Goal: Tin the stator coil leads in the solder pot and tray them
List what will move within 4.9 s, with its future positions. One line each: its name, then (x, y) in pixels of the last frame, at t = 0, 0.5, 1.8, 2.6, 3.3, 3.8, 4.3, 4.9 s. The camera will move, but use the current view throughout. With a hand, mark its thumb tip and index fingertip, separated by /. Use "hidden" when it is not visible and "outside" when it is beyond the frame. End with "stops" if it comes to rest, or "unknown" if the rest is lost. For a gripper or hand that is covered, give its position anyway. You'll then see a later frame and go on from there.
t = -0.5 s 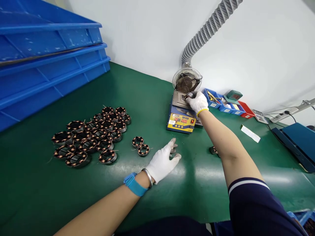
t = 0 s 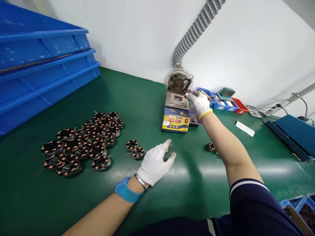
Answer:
copper-wound stator: (188, 94) (251, 147) (245, 165) stops
copper-wound stator: (138, 153) hidden (171, 152) (179, 145) (182, 88) (181, 87) (155, 133) (164, 137)
left hand: (172, 153)/(170, 140) (169, 160)/(158, 158) (168, 156)/(170, 155) (157, 141)/(158, 151) (174, 156)/(171, 157) (174, 156)/(171, 157) (165, 145)/(154, 132) (164, 147)/(156, 131)
right hand: (187, 94)/(189, 93) (251, 147)/(248, 144) (172, 156)/(174, 142) (179, 147)/(182, 136) (182, 97)/(181, 89) (181, 95)/(181, 87) (157, 132)/(157, 121) (165, 137)/(164, 128)

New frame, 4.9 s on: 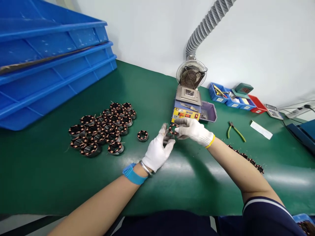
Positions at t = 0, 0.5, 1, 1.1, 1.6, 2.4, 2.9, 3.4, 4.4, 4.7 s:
copper-wound stator: (173, 130) (199, 89) (195, 91) (195, 91) (196, 91) (277, 178) (263, 175) stops
copper-wound stator: (143, 136) (145, 135) (148, 135) (148, 135) (154, 140) (162, 147) (169, 147) (172, 145) (178, 144) (179, 143)
left hand: (172, 140)/(165, 124) (165, 137)/(158, 125) (170, 143)/(167, 132) (169, 143)/(167, 132) (161, 139)/(156, 129) (171, 148)/(165, 143) (175, 151)/(169, 147) (172, 147)/(174, 134) (176, 149)/(171, 151) (164, 135)/(163, 139)
right hand: (174, 130)/(173, 122) (199, 90)/(200, 91) (194, 93)/(195, 93) (194, 92)/(195, 92) (194, 91)/(195, 92) (278, 176)/(273, 171) (204, 159)/(203, 149) (173, 149)/(175, 139) (178, 148)/(181, 137) (180, 146)/(183, 137)

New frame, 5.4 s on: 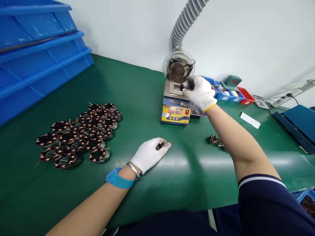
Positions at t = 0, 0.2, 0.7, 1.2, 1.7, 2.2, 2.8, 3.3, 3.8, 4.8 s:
copper-wound stator: (186, 85) (183, 75) (181, 77) (167, 99) (161, 134) (187, 79) (183, 82) (184, 82) (218, 121) (250, 169)
left hand: (169, 144)/(167, 146) (169, 144)/(167, 145) (169, 145)/(166, 146) (162, 135)/(158, 125) (160, 140)/(156, 125) (166, 141)/(160, 127) (166, 142)/(162, 128) (166, 142)/(163, 129) (167, 143)/(162, 130) (187, 164)/(182, 150)
right hand: (185, 91)/(186, 82) (183, 83)/(183, 74) (179, 85)/(180, 78) (167, 100)/(171, 90) (160, 130)/(162, 131) (185, 81)/(187, 76) (181, 84)/(183, 81) (182, 84)/(184, 80) (222, 120)/(218, 115) (238, 165)/(248, 158)

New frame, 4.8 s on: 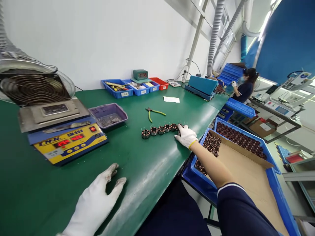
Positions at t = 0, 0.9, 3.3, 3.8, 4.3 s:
right hand: (175, 136)/(179, 126) (169, 130)/(173, 124) (217, 176)/(214, 163) (213, 180)/(216, 169) (209, 167)/(206, 156)

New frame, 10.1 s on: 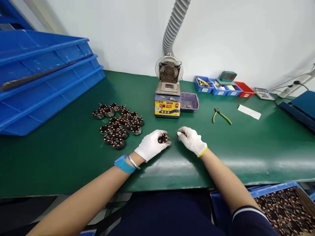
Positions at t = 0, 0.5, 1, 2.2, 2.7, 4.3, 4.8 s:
copper-wound stator: (163, 138) (164, 137) (165, 136) (164, 137) (166, 133) (169, 72) hidden
left hand: (169, 142)/(167, 134) (166, 140)/(166, 128) (165, 141)/(166, 133) (158, 140)/(151, 145) (153, 131)/(150, 136) (166, 142)/(169, 138) (155, 125)/(154, 117)

